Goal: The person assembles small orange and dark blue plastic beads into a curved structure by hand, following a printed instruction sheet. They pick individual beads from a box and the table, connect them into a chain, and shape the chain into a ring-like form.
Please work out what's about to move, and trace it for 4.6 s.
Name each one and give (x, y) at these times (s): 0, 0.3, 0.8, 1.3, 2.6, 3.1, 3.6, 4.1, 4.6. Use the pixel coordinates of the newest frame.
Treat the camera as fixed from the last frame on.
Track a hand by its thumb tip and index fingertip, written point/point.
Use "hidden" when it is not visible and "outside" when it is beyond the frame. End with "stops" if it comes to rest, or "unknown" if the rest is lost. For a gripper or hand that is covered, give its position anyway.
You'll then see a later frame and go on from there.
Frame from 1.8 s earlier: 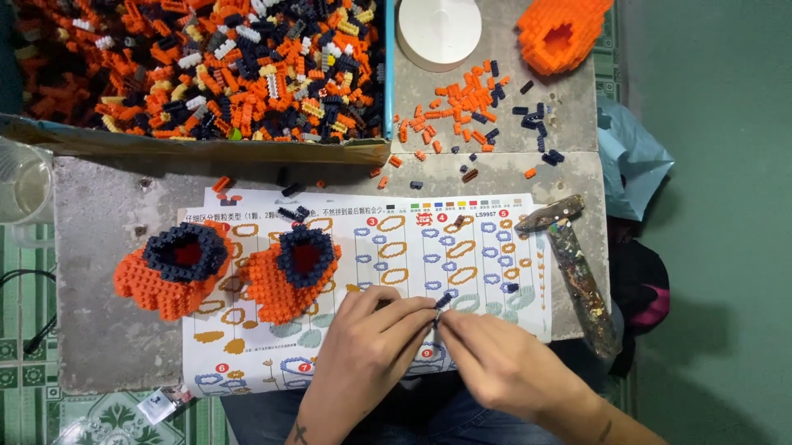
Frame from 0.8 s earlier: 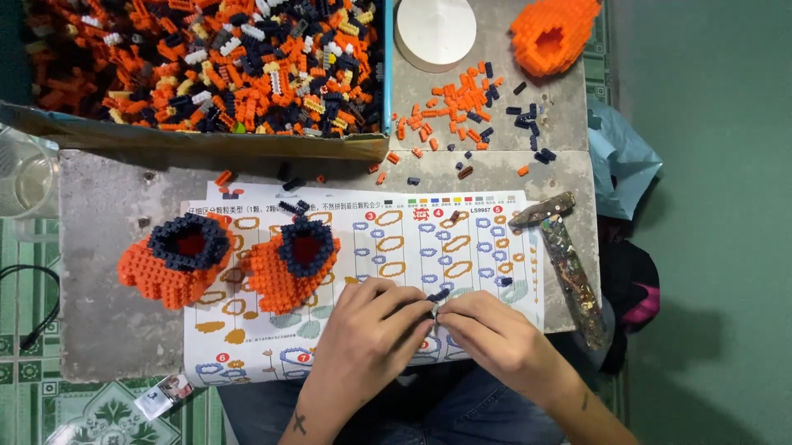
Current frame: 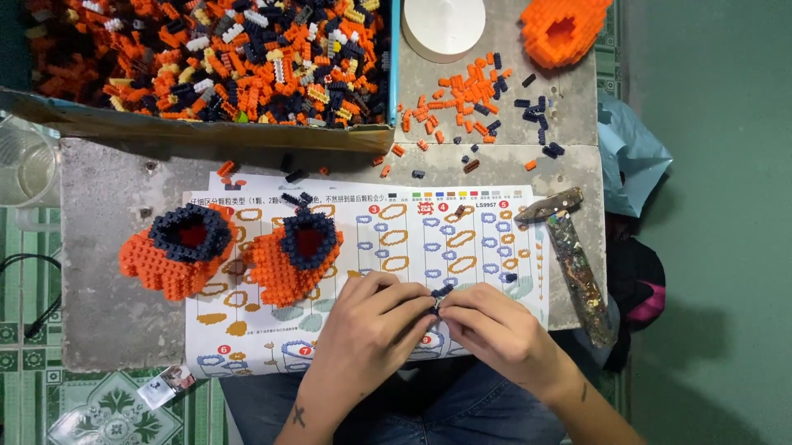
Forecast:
right hand: (447, 324)/(446, 314) (447, 326)/(444, 315) (446, 335)/(443, 318) (464, 323)/(451, 319) (486, 330)/(489, 315) (485, 333)/(481, 313) (457, 321)/(460, 311) (456, 318)/(455, 306) (458, 329)/(454, 312)

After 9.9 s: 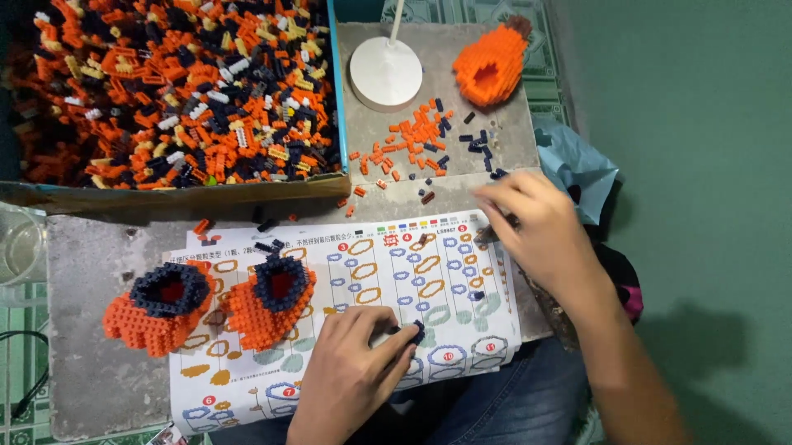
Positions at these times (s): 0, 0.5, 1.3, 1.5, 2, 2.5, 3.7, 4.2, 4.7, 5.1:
short dark blue bead: (478, 295) (478, 295) (478, 295) (478, 295) (478, 295) (480, 294) (427, 331) stops
left hand: (410, 351)/(413, 334) (411, 353)/(415, 334) (411, 352)/(415, 334) (411, 352)/(415, 334) (413, 352)/(415, 335) (414, 354)/(416, 336) (416, 355)/(415, 340) (417, 354)/(415, 339) (419, 355)/(406, 299) (420, 356)/(404, 293)
right hand: (485, 208)/(477, 192) (458, 168)/(448, 160) (508, 141)/(491, 128) (515, 152)/(503, 138) (507, 179)/(502, 159) (495, 305)/(478, 288) (438, 346)/(433, 336) stops

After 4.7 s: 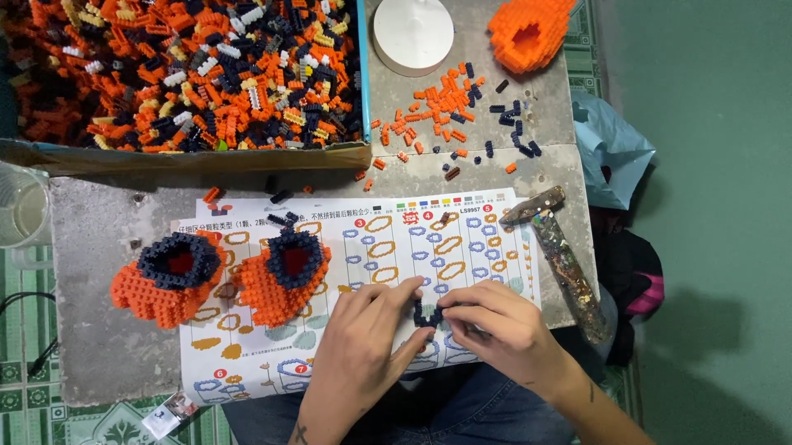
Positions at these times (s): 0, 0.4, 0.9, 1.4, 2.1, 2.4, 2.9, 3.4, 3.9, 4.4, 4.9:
left hand: (428, 334)/(418, 276) (430, 335)/(417, 270) (428, 333)/(427, 317) stops

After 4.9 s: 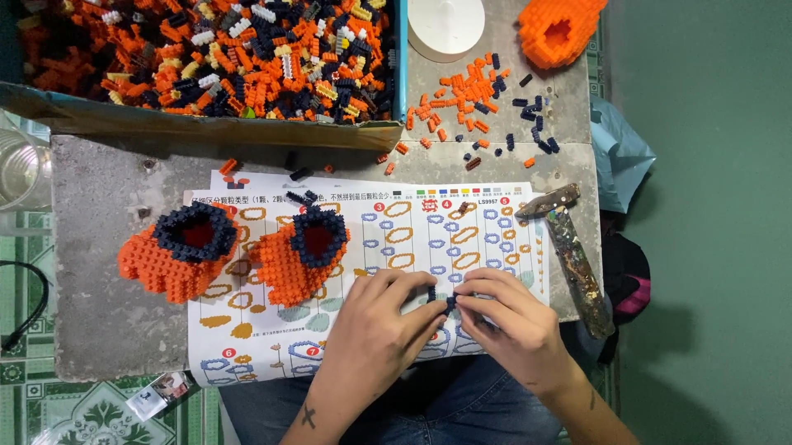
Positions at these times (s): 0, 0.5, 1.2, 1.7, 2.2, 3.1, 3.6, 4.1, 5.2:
dark blue bead chain: (443, 302) (442, 303) (452, 299) (455, 314) (457, 314) (461, 329) (455, 312) (433, 299) (435, 292)
tiny dark blue bead: (499, 152) (499, 152) (499, 152) (499, 152) (499, 152) (499, 152) (499, 152) (499, 152) (495, 135)
left hand: (440, 322)/(442, 305) (440, 321)/(441, 304) (433, 330)/(444, 307) (444, 338)/(450, 320) (447, 340)/(449, 320) (460, 356)/(461, 330) (439, 334)/(438, 313) (409, 298)/(414, 280) (419, 299)/(433, 267)
right hand: (461, 315)/(461, 301) (459, 323)/(452, 300) (454, 326)/(457, 287) (455, 335)/(458, 304) (460, 338)/(461, 304) (456, 350)/(464, 324) (448, 333)/(466, 298) (446, 315)/(456, 277) (504, 146)/(499, 127)

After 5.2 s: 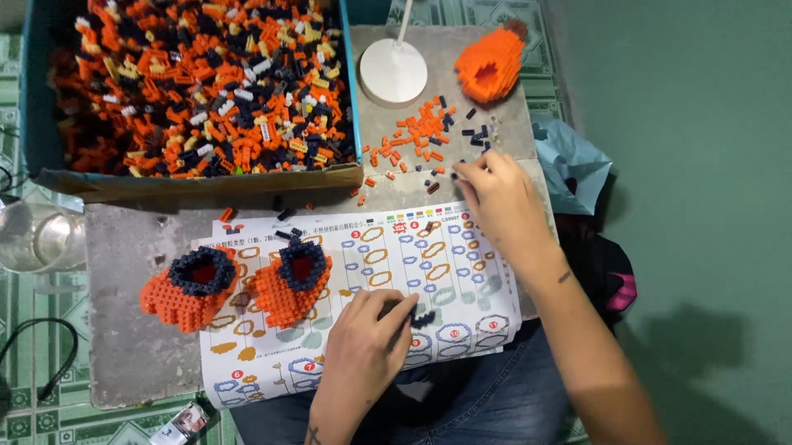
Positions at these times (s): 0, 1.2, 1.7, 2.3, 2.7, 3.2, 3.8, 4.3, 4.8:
tiny dark blue bead: (454, 176) (435, 308) (431, 311) (424, 311) (422, 309) hidden hidden hidden hidden
left hand: (407, 326)/(414, 297) (413, 324)/(416, 310) (413, 324)/(413, 312) (412, 325)/(412, 314) (411, 325)/(413, 314) (412, 325)/(413, 314) (418, 338)/(418, 314) (407, 319)/(405, 311) (271, 159)/(273, 161)
right hand: (465, 183)/(457, 168) (448, 327)/(440, 311) (438, 329)/(437, 317) (432, 322)/(432, 313) (432, 324)/(430, 311) (430, 330)/(426, 314) (429, 302)/(428, 288) (440, 316)/(431, 298) (437, 312)/(429, 297)

